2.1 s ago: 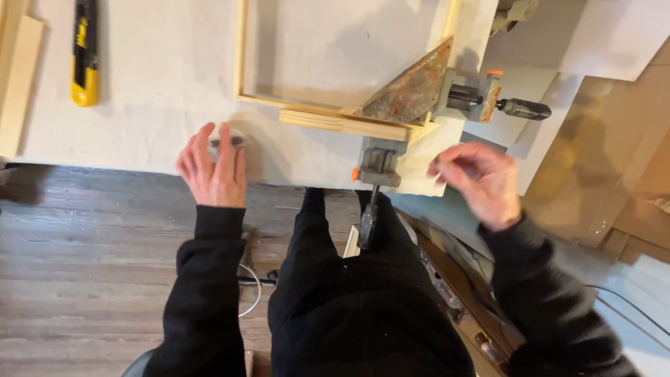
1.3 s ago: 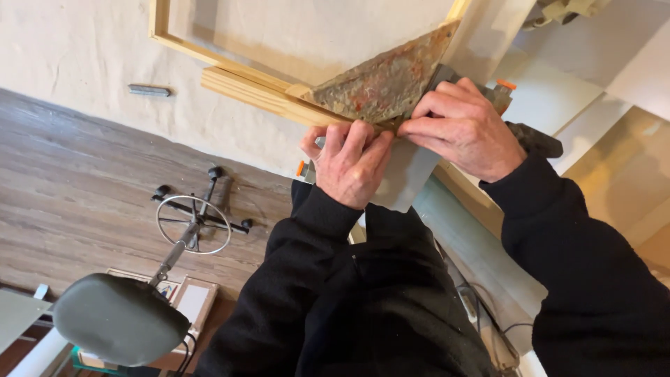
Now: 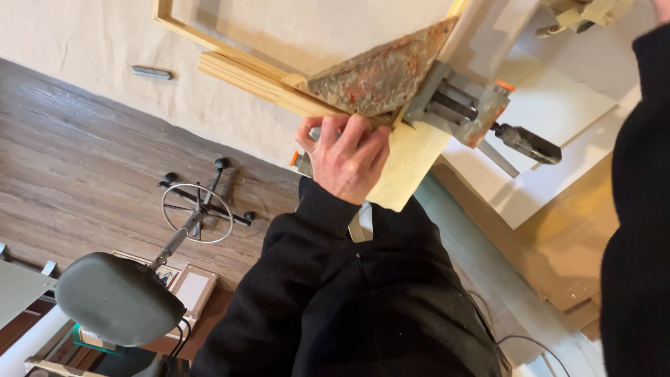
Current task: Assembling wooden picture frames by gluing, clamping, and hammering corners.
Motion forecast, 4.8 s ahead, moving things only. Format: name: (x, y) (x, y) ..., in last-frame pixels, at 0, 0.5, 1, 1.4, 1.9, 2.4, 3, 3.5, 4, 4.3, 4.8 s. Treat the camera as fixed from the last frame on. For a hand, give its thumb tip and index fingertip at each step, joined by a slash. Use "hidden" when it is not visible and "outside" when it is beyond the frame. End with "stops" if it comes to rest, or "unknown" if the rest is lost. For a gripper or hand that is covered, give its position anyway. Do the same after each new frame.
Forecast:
hammer with wooden handle: hidden (474, 175) (426, 177) (418, 172) (409, 170) (420, 170) (417, 172) (416, 174) (461, 179) (434, 191) (406, 163)
left hand: (384, 135)/(383, 132) (379, 131)/(376, 126) (371, 119)/(368, 113) (370, 119)/(365, 115) (370, 121)/(363, 117) (367, 120)/(361, 119) (367, 118)/(360, 116) (365, 121)/(359, 116) (365, 94)/(360, 41) (370, 93)/(374, 26) (367, 105)/(383, 34)

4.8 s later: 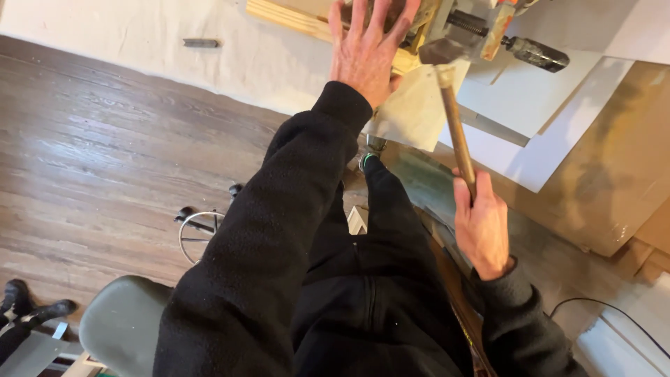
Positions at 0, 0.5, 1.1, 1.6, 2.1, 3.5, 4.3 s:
hammer with wooden handle: (453, 110) (456, 106) (438, 97) (524, 105) (454, 110) hidden outside
metal corner clamp with two screw handles: (442, 23) (442, 23) (442, 23) (442, 23) (442, 23) (442, 23) (437, 47)
left hand: (398, 72)/outside (394, 69)/outside (390, 67)/outside (401, 66)/outside (389, 78)/outside (439, 80)/(445, 43) (374, 154)/(357, 174)
right hand: (463, 179)/(465, 169) (461, 173)/(466, 163) (454, 173)/(457, 160) (486, 182)/(485, 166) (468, 173)/(473, 159) outside (517, 66)/(523, 70)

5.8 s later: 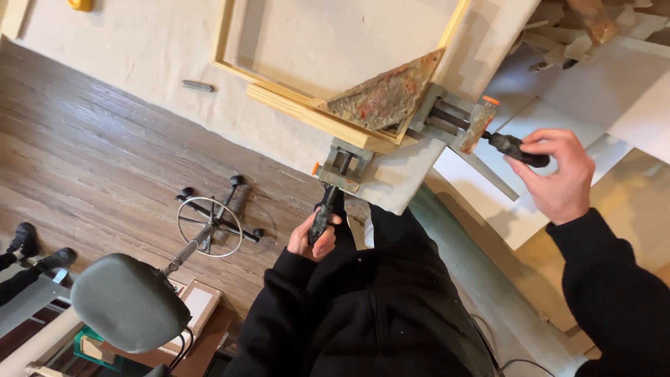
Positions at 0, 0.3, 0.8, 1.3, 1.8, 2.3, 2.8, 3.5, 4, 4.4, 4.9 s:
assembled wooden picture frame: (340, 47) (340, 47) (340, 47) (340, 47) (340, 47) (333, 42) (334, 3) (167, 104) (145, 177) (105, 215) (156, 236)
triangular mottled stone slab: (387, 96) (387, 96) (387, 96) (387, 96) (382, 89) (325, 38) stops
left hand: (315, 211)/(337, 222) (340, 228)/(315, 210) (309, 220)/(334, 230) (341, 186)/(301, 153) (374, 129)/(354, 58) (322, 105)/(308, 85) (296, 96)/(286, 50) unknown
right hand: (508, 158)/(530, 152) (554, 124)/(507, 162) (507, 162)/(528, 152) (505, 163)/(545, 139) (506, 159)/(535, 141) (452, 15)/outside outside unknown

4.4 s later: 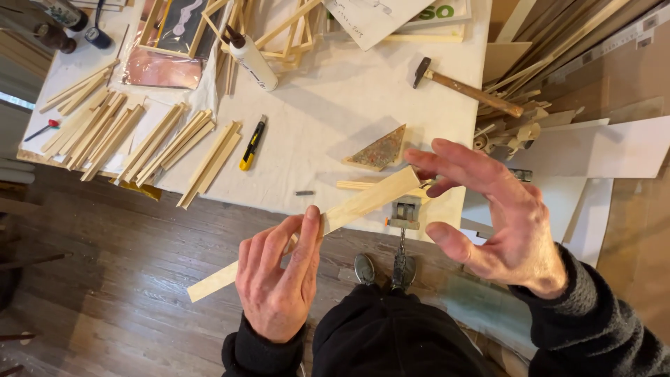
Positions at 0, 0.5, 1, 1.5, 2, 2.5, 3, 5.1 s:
assembled wooden picture frame: (309, 232) (334, 244) (343, 250) (342, 254) (333, 253) (334, 253) (330, 252) hidden
left hand: (317, 232)/(313, 207) (329, 245)/(329, 214) (334, 253)/(335, 223) (335, 257)/(339, 228) (331, 254)/(336, 228) stops
right hand: (428, 221)/(440, 142) (432, 248)/(434, 183) (453, 285)/(457, 201) (517, 335)/(530, 188) (512, 311)/(500, 183) (515, 306)/(475, 181) (515, 310)/(503, 186) unknown

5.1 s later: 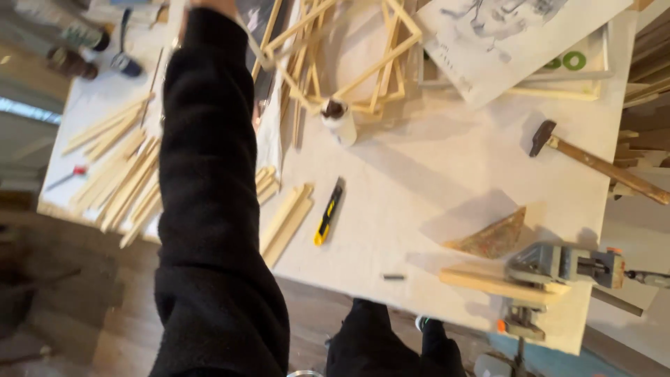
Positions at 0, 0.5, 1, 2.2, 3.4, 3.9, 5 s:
yellow and black utility knife: (329, 213) (329, 213) (329, 213) outside (609, 372) (608, 363) (598, 352)

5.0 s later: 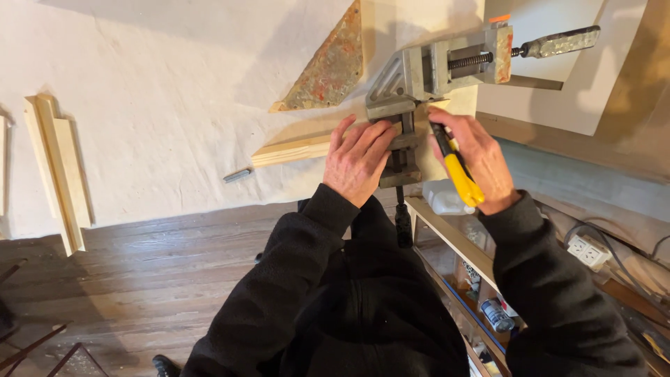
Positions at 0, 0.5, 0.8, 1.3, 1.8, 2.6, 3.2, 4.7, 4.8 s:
yellow and black utility knife: (455, 168) (464, 166) (459, 175) (448, 170) (460, 173) (516, 159) (401, 215) (164, 180) (164, 180)
thick wooden spacer strip: (319, 146) (321, 147) (323, 145) (321, 145) (319, 144) (318, 146) (331, 160) stops
mitered wooden frame strip: (54, 176) (54, 176) (54, 176) (54, 176) (54, 176) (54, 176) (54, 176) (62, 211) (68, 219)
left hand: (387, 154)/(394, 129) (387, 153)/(395, 128) (388, 154)/(394, 129) (387, 153)/(394, 129) (385, 151)/(392, 127) (387, 157)/(396, 134) (317, 271)/(327, 272) (55, 264)/(48, 255) (62, 273)/(54, 261)
right hand: (433, 146)/(432, 121) (440, 142)/(438, 118) (438, 146)/(438, 122) (441, 149)/(431, 120) (439, 144)/(438, 122) (477, 160)/(465, 143) (376, 237)/(362, 224) (123, 225)/(98, 227) (114, 236)/(85, 241)

